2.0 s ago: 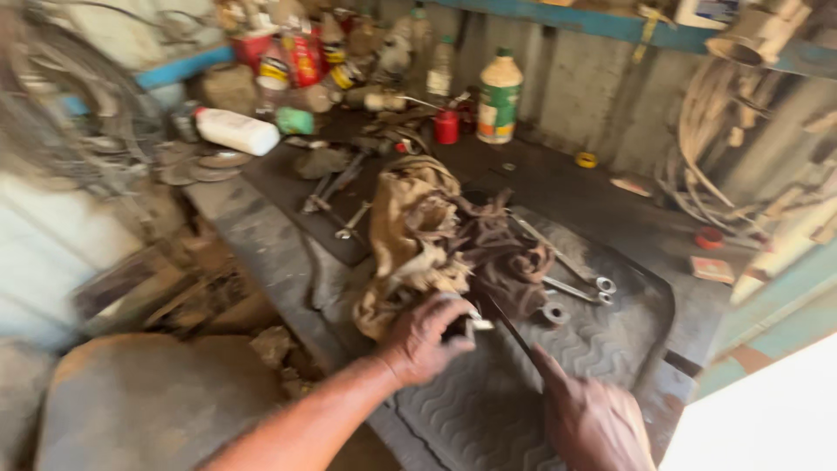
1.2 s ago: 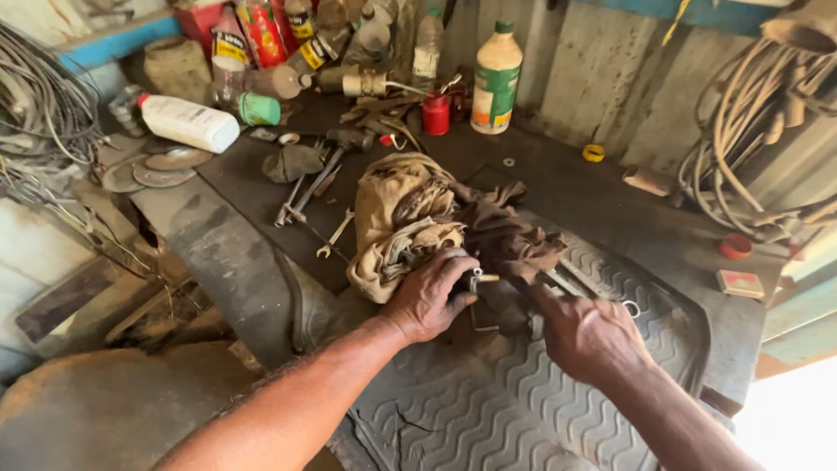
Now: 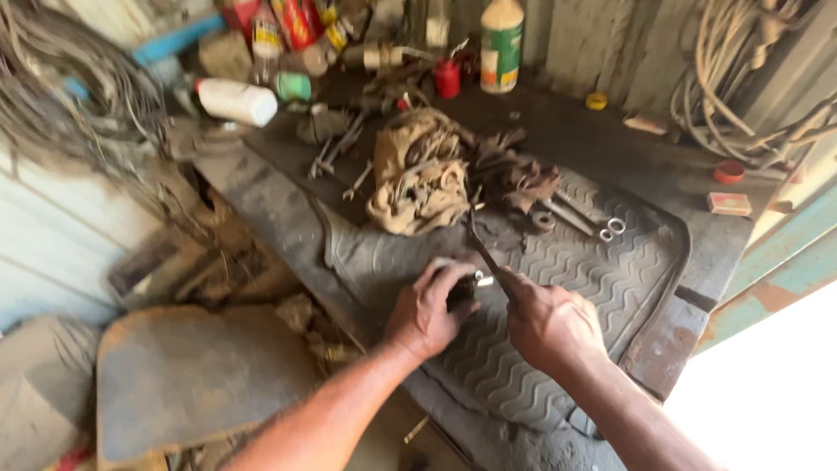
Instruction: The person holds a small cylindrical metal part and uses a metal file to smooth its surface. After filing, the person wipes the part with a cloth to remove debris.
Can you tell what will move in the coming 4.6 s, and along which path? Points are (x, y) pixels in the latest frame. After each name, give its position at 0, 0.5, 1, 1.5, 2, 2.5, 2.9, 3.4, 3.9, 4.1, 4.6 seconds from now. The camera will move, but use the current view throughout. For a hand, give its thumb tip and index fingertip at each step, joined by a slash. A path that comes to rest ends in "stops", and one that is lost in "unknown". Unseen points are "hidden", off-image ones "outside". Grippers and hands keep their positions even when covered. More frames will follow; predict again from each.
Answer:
small cylindrical metal part: (463, 289) (467, 290) (470, 289) (473, 293) (469, 291) (476, 297) stops
flat metal file: (501, 279) (497, 284) (504, 299) (507, 306) (540, 311) (532, 324) (523, 325) (527, 318) (525, 317) (528, 326) (516, 326)
left hand: (474, 302)/(472, 270) (476, 304)/(475, 271) (478, 303)/(479, 271) (481, 305)/(483, 278) (485, 305)/(474, 263) (486, 318)/(483, 272) stops
right hand: (515, 312)/(502, 276) (510, 310)/(500, 274) (513, 318)/(502, 282) (512, 321)/(500, 284) (543, 326)/(549, 295) (528, 329)/(524, 282) (527, 338)/(512, 291) (524, 324)/(513, 278) (523, 329)/(515, 284) (527, 341)/(521, 293) (516, 342)/(510, 296)

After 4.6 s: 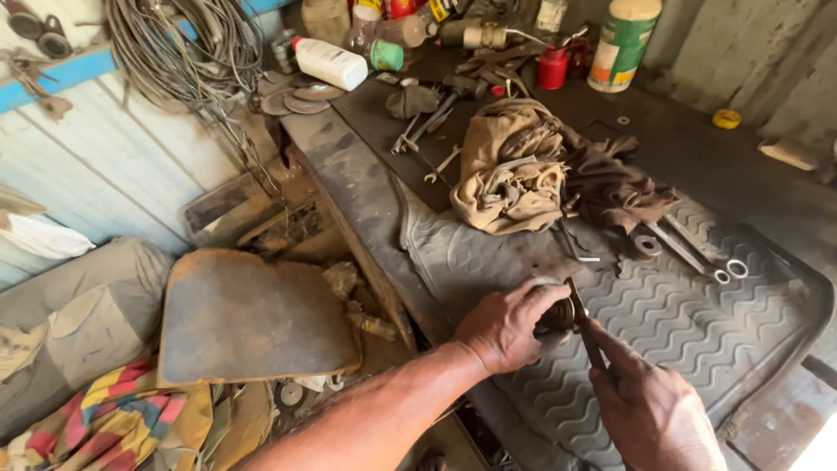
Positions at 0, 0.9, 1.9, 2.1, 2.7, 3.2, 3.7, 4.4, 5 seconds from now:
flat metal file: (594, 353) (613, 350) (598, 353) (598, 353) (596, 356) (597, 359) (599, 357) (619, 347) (649, 356)
left hand: (562, 336)/(566, 289) (557, 340)/(575, 295) (570, 352)/(573, 301) (570, 354)/(573, 305) (568, 354)/(571, 307) (569, 348)/(574, 304) (569, 350)/(573, 303) (569, 353)/(574, 306) (580, 354)/(558, 290)
right hand: (591, 371)/(592, 320) (608, 360)/(607, 310) (596, 371)/(601, 326) (596, 372)/(599, 326) (599, 374)/(600, 322) (596, 370)/(597, 321) (603, 365)/(604, 321) (612, 344)/(609, 301) (643, 380)/(681, 338)

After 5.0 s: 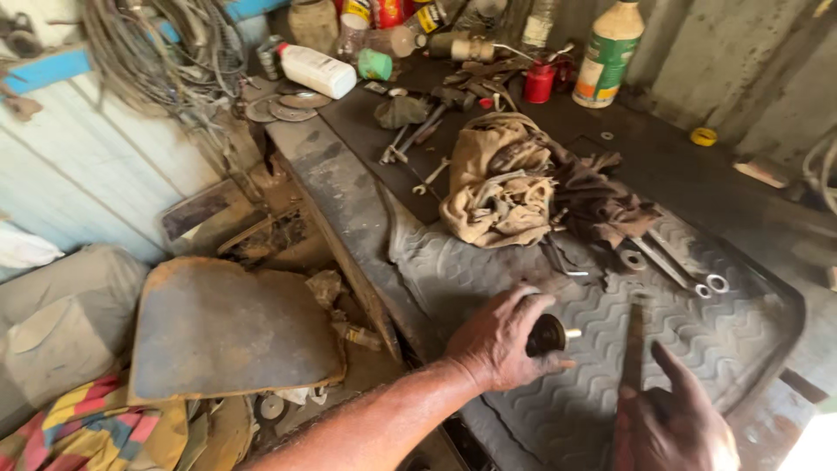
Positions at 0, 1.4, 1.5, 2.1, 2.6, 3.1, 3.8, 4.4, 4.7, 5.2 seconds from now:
small cylindrical metal part: (545, 335) (545, 340) (546, 340) (547, 340) (550, 345) (557, 349) (538, 339) (537, 338) (539, 339) (540, 331)
flat metal file: (633, 368) (696, 341) (686, 345) (700, 349) (710, 355) (726, 359) (739, 375) (711, 332) (694, 324) (680, 297)
left hand: (567, 367)/(545, 303) (563, 369)/(547, 315) (561, 371)/(548, 318) (561, 371)/(546, 315) (565, 373)/(551, 317) (571, 376)/(557, 321) (557, 365)/(545, 313) stops
right hand: (628, 392)/(663, 349) (602, 338)/(607, 332) (604, 339)/(610, 334) (604, 343)/(610, 337) (601, 347)/(610, 339) (609, 356)/(614, 351) (656, 362)/(665, 358) (600, 325)/(597, 330) (583, 335)/(582, 340) (591, 322)/(593, 325)

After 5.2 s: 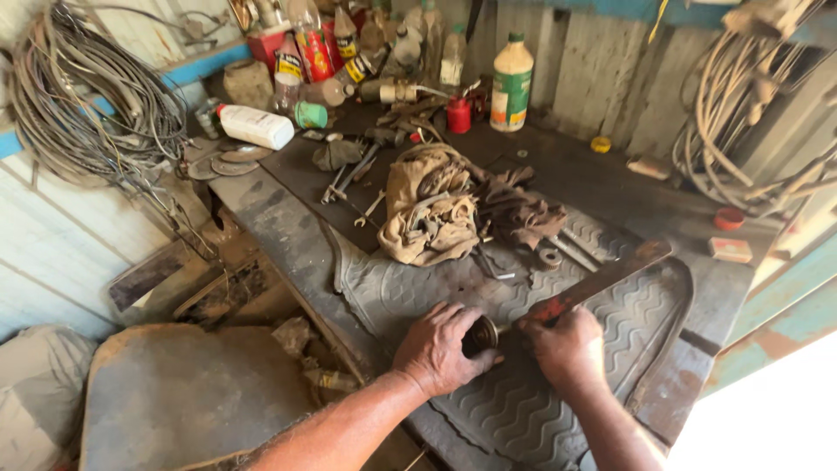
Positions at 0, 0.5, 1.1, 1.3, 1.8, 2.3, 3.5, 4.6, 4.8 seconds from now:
small cylindrical metal part: (480, 336) (483, 335) (472, 313) (476, 313) (475, 314) (476, 315) (482, 322) (476, 325) (474, 322)
flat metal file: (594, 285) (593, 276) (581, 274) (586, 275) (593, 266) (592, 265) (604, 290) (569, 266) (592, 280)
left hand: (497, 357)/(481, 316) (501, 356)/(482, 308) (486, 334)/(473, 287) (488, 335)/(473, 288) (487, 337)/(472, 289) (487, 334)/(475, 287) (487, 340)/(493, 301) (478, 342)/(483, 299) (484, 344)/(478, 291)
right hand: (525, 321)/(528, 324) (525, 316)/(523, 316) (509, 300)/(507, 303) (514, 297)/(512, 299) (527, 300)/(534, 302) (526, 302)/(535, 305) (521, 306)/(524, 309) stops

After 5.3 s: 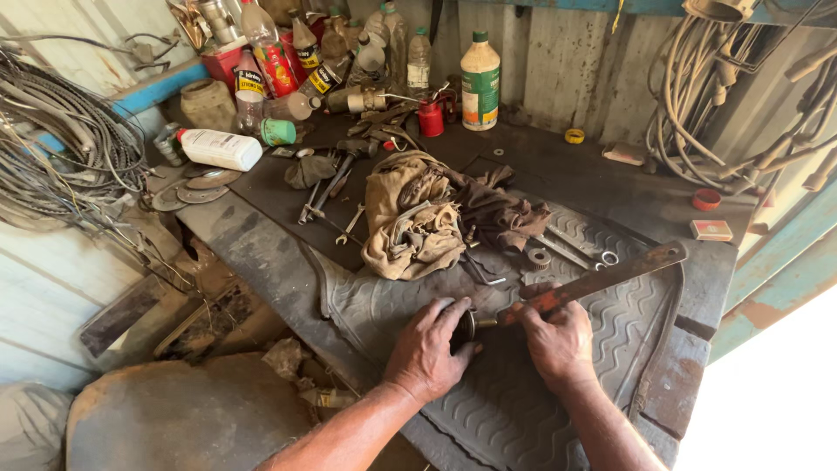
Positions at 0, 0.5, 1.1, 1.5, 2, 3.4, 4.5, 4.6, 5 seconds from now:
small cylindrical metal part: (464, 327) (465, 325) (465, 327) (467, 330) (469, 333) (469, 329) (483, 338) (491, 344) (495, 342)
flat metal file: (594, 283) (572, 282) (584, 280) (587, 276) (583, 276) (597, 278) (642, 403) (632, 398) (602, 397)
left hand: (474, 348)/(464, 299) (478, 349)/(467, 300) (477, 348)/(467, 302) (476, 350)/(469, 302) (486, 358)/(470, 305) (479, 352)/(468, 303) (494, 359)/(480, 328) (500, 363)/(486, 334) (506, 360)/(492, 330)
right hand: (521, 303)/(522, 299) (499, 311)/(501, 313) (510, 301)/(509, 304) (514, 300)/(516, 298) (515, 299)/(517, 300) (525, 297)/(526, 295) (632, 371)/(633, 317) (638, 374)/(634, 337) (616, 380)/(621, 341)

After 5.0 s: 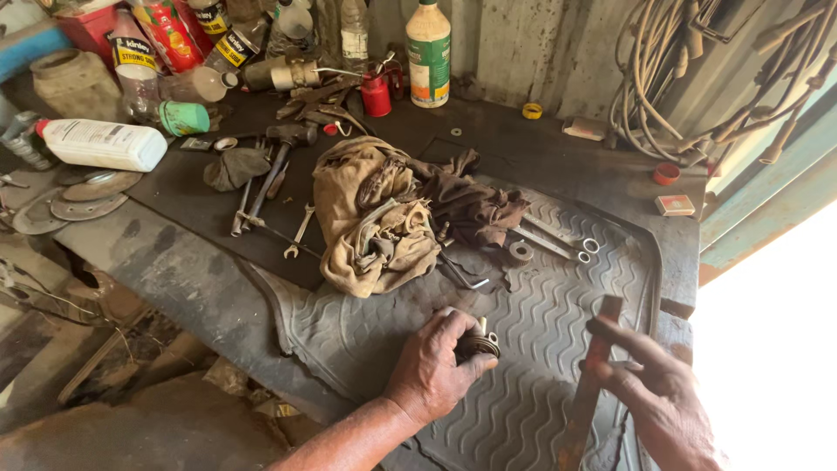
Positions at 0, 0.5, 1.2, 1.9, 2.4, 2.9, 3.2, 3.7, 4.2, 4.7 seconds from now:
flat metal file: (588, 386) (548, 393) (524, 376) (529, 372) (525, 368) (526, 367) (528, 367) (524, 359) (537, 373) (531, 368)
right hand: (602, 368)/(600, 325) (538, 405)/(530, 349) (517, 380)/(511, 342) (510, 367)/(497, 331) (516, 365)/(504, 332) (519, 368)/(508, 333) (519, 366)/(508, 334) (520, 364)/(502, 336) (524, 369)/(515, 340) (521, 368)/(512, 340)

